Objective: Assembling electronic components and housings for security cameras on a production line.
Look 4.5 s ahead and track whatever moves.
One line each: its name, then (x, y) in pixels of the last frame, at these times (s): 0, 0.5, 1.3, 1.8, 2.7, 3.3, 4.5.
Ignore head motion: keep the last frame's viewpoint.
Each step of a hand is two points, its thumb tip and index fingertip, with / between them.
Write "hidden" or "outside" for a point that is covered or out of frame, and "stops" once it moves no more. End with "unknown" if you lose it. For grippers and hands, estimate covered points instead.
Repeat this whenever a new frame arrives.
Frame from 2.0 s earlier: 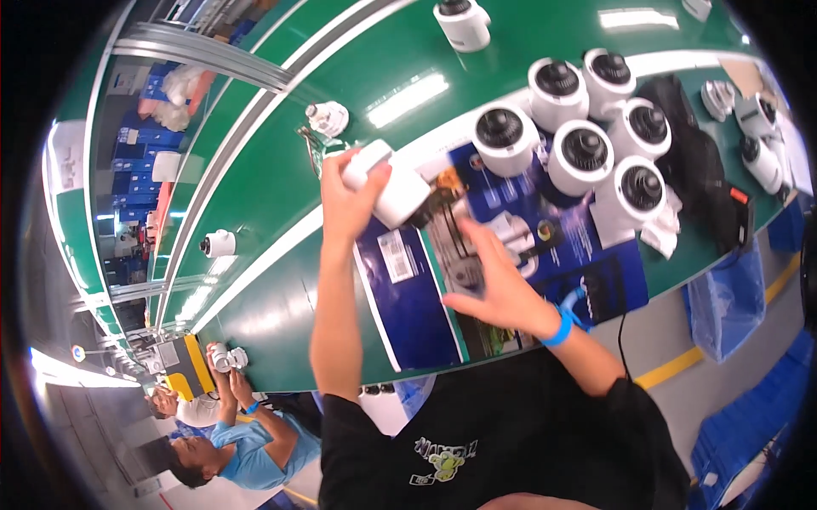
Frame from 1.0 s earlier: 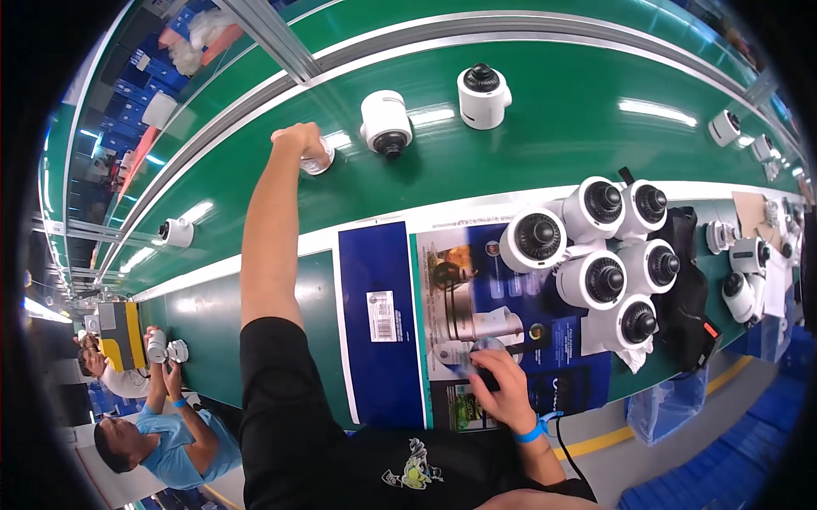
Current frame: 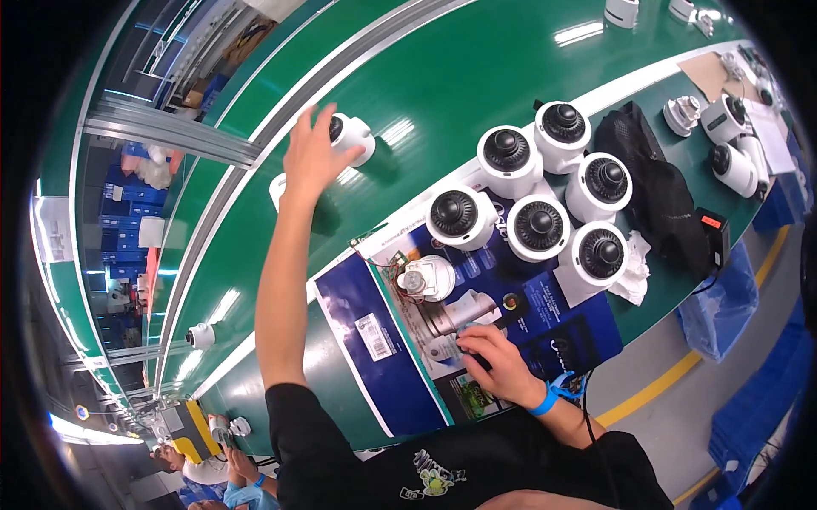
white inner module with wired green circuit boards: (428, 278) (428, 278) (452, 318) (471, 321) (440, 345) (430, 357) (445, 351)
white cylindrical camera housing with black dome: (351, 138) (268, 248) (316, 319) (309, 322) (321, 340) (356, 353) (389, 356)
left hand: (362, 159)/(345, 122) (274, 254)/(253, 240) (357, 314)/(319, 300) (351, 312)/(315, 302) (380, 328)/(318, 312) (407, 352)/(346, 320) (417, 337)/(384, 334)
right hand: (465, 361)/(461, 342) (466, 368)/(459, 356) (439, 339)/(465, 263) (475, 342)/(473, 272) (424, 311)/(407, 284) (438, 352)/(429, 321) (421, 346)/(424, 320)

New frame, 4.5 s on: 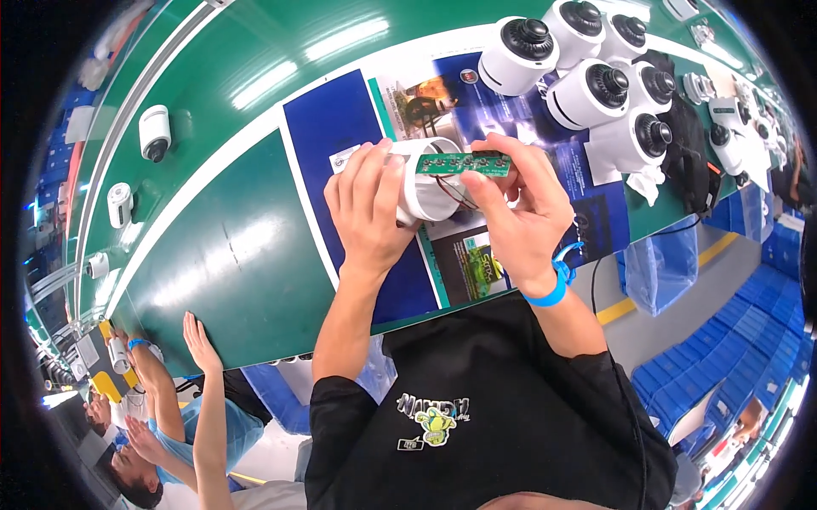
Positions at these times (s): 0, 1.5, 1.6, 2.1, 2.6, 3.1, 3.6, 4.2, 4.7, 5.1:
white inner module with wired green circuit boards: (502, 185) hidden (471, 193) (506, 203) (480, 209) (447, 232) (443, 230) (429, 217) (428, 210) (426, 204)
white cylindrical camera housing with black dome: (419, 181) (428, 225) (431, 226) (431, 231) (406, 243) (391, 264) (390, 264) (392, 254) (400, 264) (388, 260)
left hand: (419, 186)/(399, 159) (424, 253)/(412, 186) (427, 257)/(415, 188) (441, 271)/(417, 188) (419, 288)/(395, 203) (406, 301)/(385, 229) (406, 291)/(383, 222) (410, 285)/(380, 227) (423, 281)/(372, 234) (419, 268)/(358, 227)
right hand: (459, 178)/(481, 137) (475, 192)/(460, 181) (476, 195)/(462, 183) (439, 185)/(433, 175) (418, 201)/(397, 190) (391, 221)/(376, 218) (386, 222)/(363, 213) (453, 245)/(436, 172) (368, 207)/(362, 189) (409, 235)/(388, 209)

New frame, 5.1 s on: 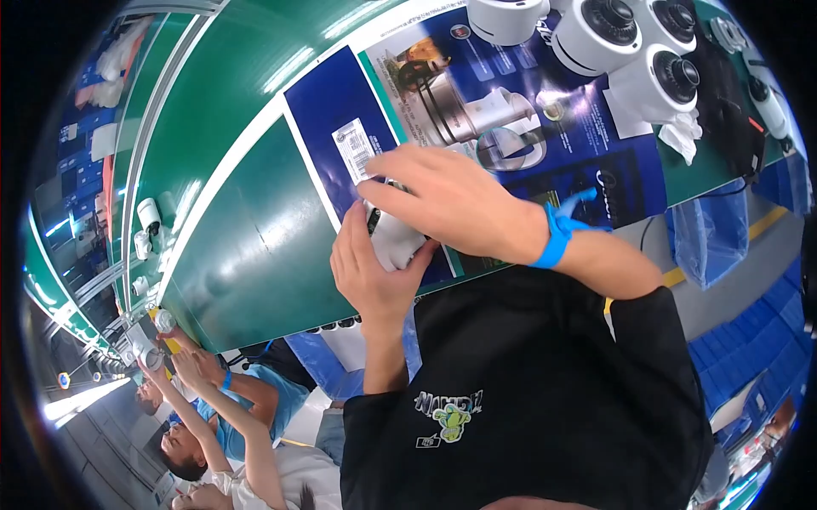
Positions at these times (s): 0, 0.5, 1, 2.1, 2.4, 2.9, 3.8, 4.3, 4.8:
white inner module with wired green circuit boards: (424, 176) (421, 169) (400, 153) (408, 149) (415, 161) (404, 156) (403, 154) (392, 166) (354, 163)
white cylindrical camera housing with black dome: (394, 235) (394, 226) (378, 204) (386, 219) (394, 229) (393, 232) (389, 222) stops
left hand: (430, 239)/(359, 207) (419, 247)/(357, 198) (408, 206)/(348, 197) (402, 254)/(360, 188) (401, 265)/(372, 190) (396, 263)/(382, 193) (393, 253)/(359, 165) (417, 192)/(372, 120) (369, 181)/(310, 140)
right hand: (402, 213)/(373, 192) (439, 189)/(411, 140) (413, 190)/(367, 157) (441, 220)/(453, 155) (439, 250)/(447, 198) (454, 243)/(445, 189) (447, 242)/(451, 191) (438, 238)/(442, 192) (444, 209)/(435, 186)

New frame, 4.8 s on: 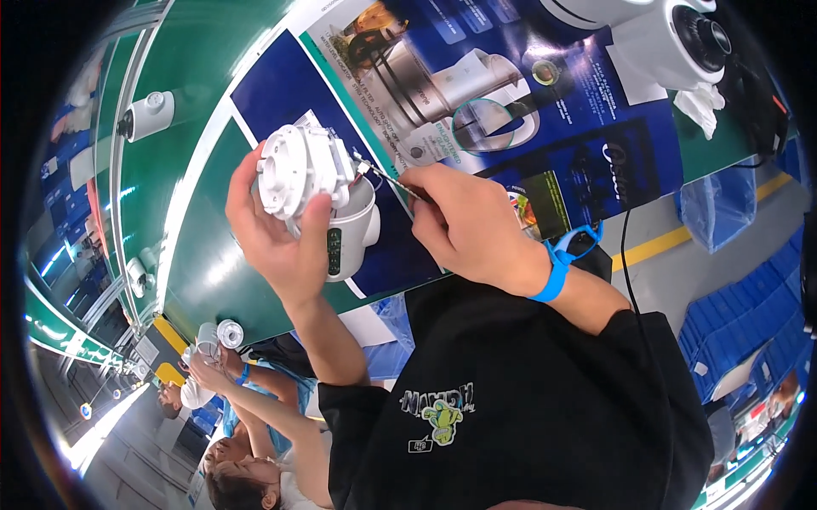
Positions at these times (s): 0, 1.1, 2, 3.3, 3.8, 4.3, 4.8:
white inner module with wired green circuit boards: (304, 172) (346, 158) (356, 174) (381, 172) (378, 179) stops
white cylindrical camera housing with black dome: (347, 233) (338, 233) (331, 247) (338, 246) (340, 253) stops
left hand: (324, 191)/(250, 155) (361, 267)/(311, 191) (340, 301)/(326, 207) (355, 300)/(335, 210) (357, 307)/(337, 219) stops
right hand: (420, 206)/(404, 182) (435, 216)/(420, 208) (429, 213)/(419, 207) (428, 229)/(416, 223) (430, 243)/(415, 232) (438, 238)/(417, 224) (430, 236)/(419, 225)

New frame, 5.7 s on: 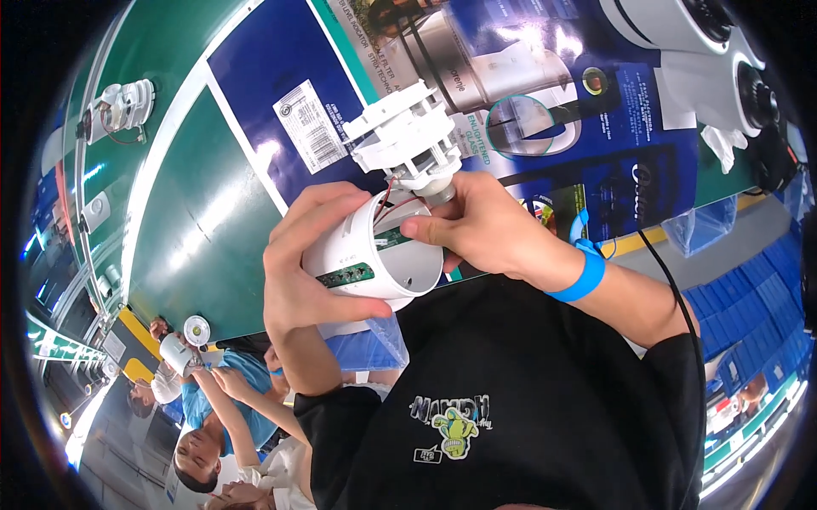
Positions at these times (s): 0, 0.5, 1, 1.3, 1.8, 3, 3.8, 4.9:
white inner module with wired green circuit boards: (408, 140) (439, 128) (535, 167) (571, 181) (553, 219) (431, 157) (433, 173) (443, 134)
white cylindrical camera housing with black dome: (377, 250) (409, 231) (461, 254) (473, 219) (472, 215) (469, 135) (474, 145) (474, 127)
left hand: (391, 310)/(365, 200) (419, 290)/(395, 185) (446, 321)/(455, 193) (487, 272)/(471, 160) (507, 271)/(483, 159) (475, 186)/(389, 91) (456, 229)/(520, 139) (521, 151)/(411, 43)
right hand: (401, 228)/(399, 214) (504, 113)/(497, 77) (586, 189)/(483, 109) (589, 249)/(531, 114) (546, 287)/(533, 159) (455, 183)/(483, 67) (457, 182)/(487, 85) (445, 173)/(522, 78)

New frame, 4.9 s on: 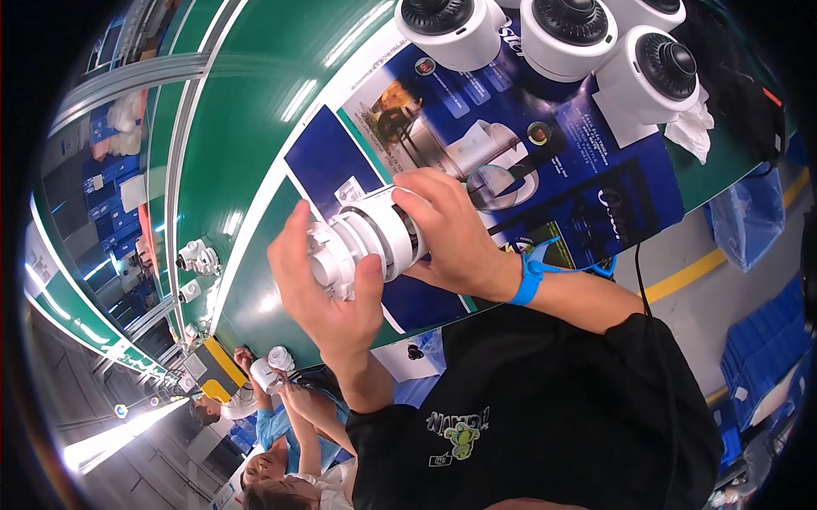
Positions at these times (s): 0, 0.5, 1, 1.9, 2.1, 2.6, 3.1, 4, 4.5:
white inner module with wired green circuit boards: (342, 252) (361, 248) (365, 251) (357, 243) (363, 243) (366, 243) (367, 238) (379, 216) (347, 167)
white cylindrical camera housing with black dome: (391, 231) (400, 225) (403, 232) (402, 229) (405, 232) (404, 230) (411, 231) (413, 213) (382, 208)
left hand: (378, 255)/(307, 212) (404, 253)/(350, 199) (419, 280)/(364, 205) (410, 259)/(352, 204) (424, 271)/(369, 207) (416, 257)/(354, 192) (379, 238)/(346, 198) (411, 229)/(362, 142) (424, 233)/(326, 164)
right hand: (397, 260)/(393, 194) (399, 259)/(401, 190) (401, 259)/(392, 192) (394, 265)/(384, 192) (394, 264)/(386, 190) (402, 269)/(379, 189) (411, 264)/(387, 201) (417, 245)/(396, 171) (408, 296)/(380, 158)

